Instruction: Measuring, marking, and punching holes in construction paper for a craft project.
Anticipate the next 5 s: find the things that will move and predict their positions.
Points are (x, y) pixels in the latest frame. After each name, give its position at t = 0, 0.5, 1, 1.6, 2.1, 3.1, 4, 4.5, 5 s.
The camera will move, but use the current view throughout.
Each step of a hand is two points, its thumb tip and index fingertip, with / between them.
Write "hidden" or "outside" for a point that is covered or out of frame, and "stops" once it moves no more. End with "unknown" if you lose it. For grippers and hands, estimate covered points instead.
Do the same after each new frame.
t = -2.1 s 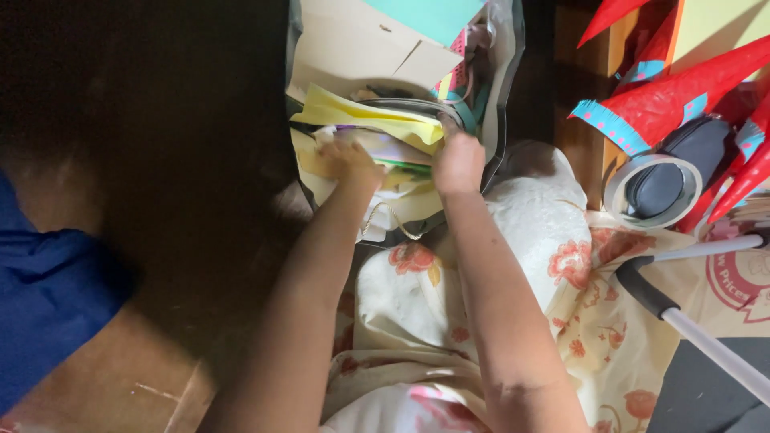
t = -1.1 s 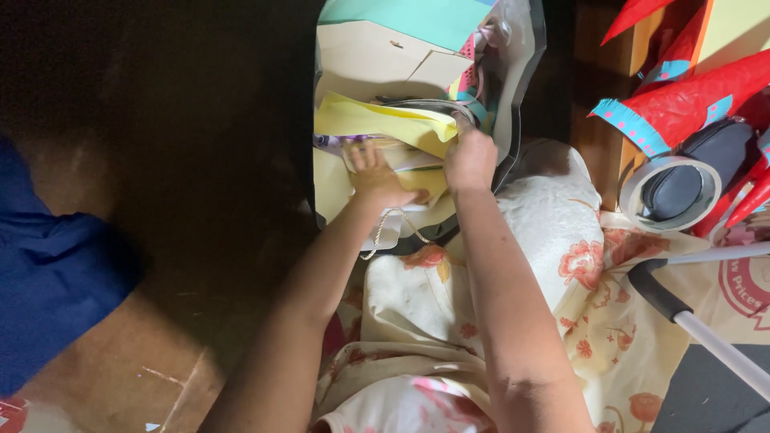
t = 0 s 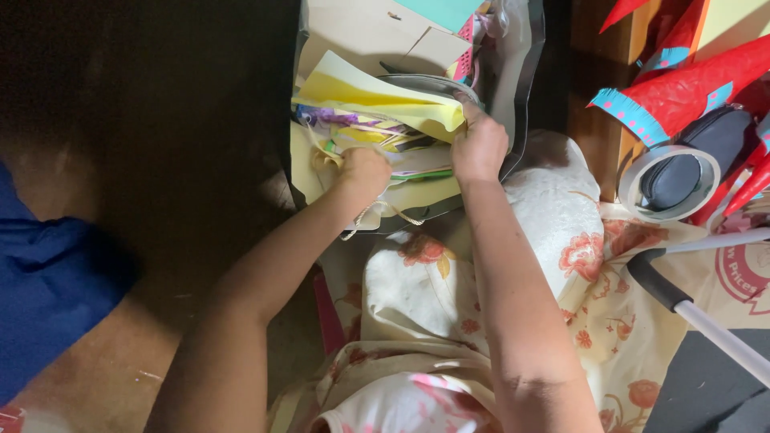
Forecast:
black-handled scissors: hidden hidden hidden hidden hidden (405, 75) (429, 76) outside outside
paper bag of craft supplies: (415, 118) (415, 118) (415, 118) (415, 118) (393, 132) (399, 155) (409, 145) stops
bunch of yellow paper and paper plates: (387, 96) (379, 142) (377, 184) hidden hidden hidden hidden hidden outside
construction paper pack with tan cardboard: (391, 31) (391, 31) (404, 67) (350, 170) (360, 200) (356, 234) (369, 216) (408, 118) (408, 118)
bunch of pink, cream and blue papers: hidden hidden hidden (370, 63) (393, 86) (387, 173) (407, 156) hidden hidden
left hand: (373, 167)/(374, 171) (389, 196)/(390, 199) (381, 22)/(394, 15) (343, 223)/(332, 212) (358, 96)/(369, 73) (345, 183)/(390, 165) (413, 74)/(419, 67) outside outside
right hand: (468, 122)/(456, 99) (438, 155)/(434, 142) (417, 241)/(425, 227) (403, 174)/(398, 152) (403, 196)/(411, 193) (409, 199)/(393, 166) (421, 182)/(417, 147) outside/(590, 370) outside

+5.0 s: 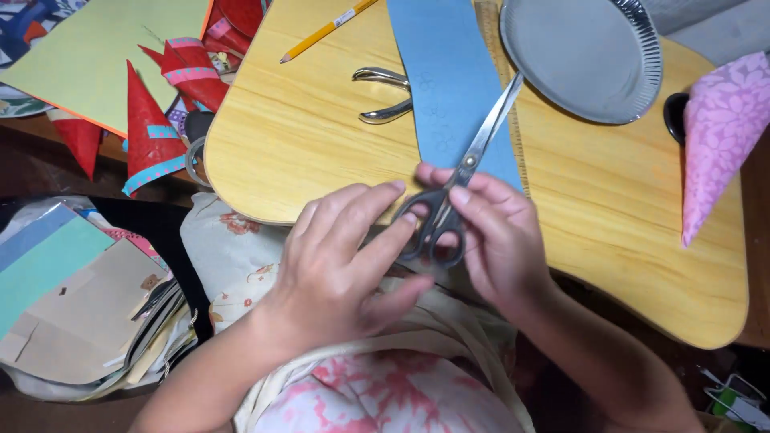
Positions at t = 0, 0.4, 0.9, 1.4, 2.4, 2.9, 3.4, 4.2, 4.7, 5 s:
black-handled scissors: (458, 183) (514, 100) (427, 27) (414, 75) (490, 2) (465, 13) (469, 120) (487, 113) stops
light blue marked paper: (452, 84) (452, 84) (452, 84) (449, 138) (484, 108) (556, 28) outside outside stops
left hand: (418, 271)/(412, 213) (485, 159)/(480, 94) (397, 85)/(404, 44) (374, 116)/(386, 75) (489, 60)/(502, 5) (494, 58)/outside (473, 191)/(475, 115) (462, 176)/(484, 92) stops
right hand: (455, 196)/(434, 177) (494, 130)/(484, 107) (490, 137)/(505, 74) (490, 130)/(486, 97) (559, 24)/(555, 10) (551, 59)/(565, 6) (616, 29)/outside (605, 37)/outside stops

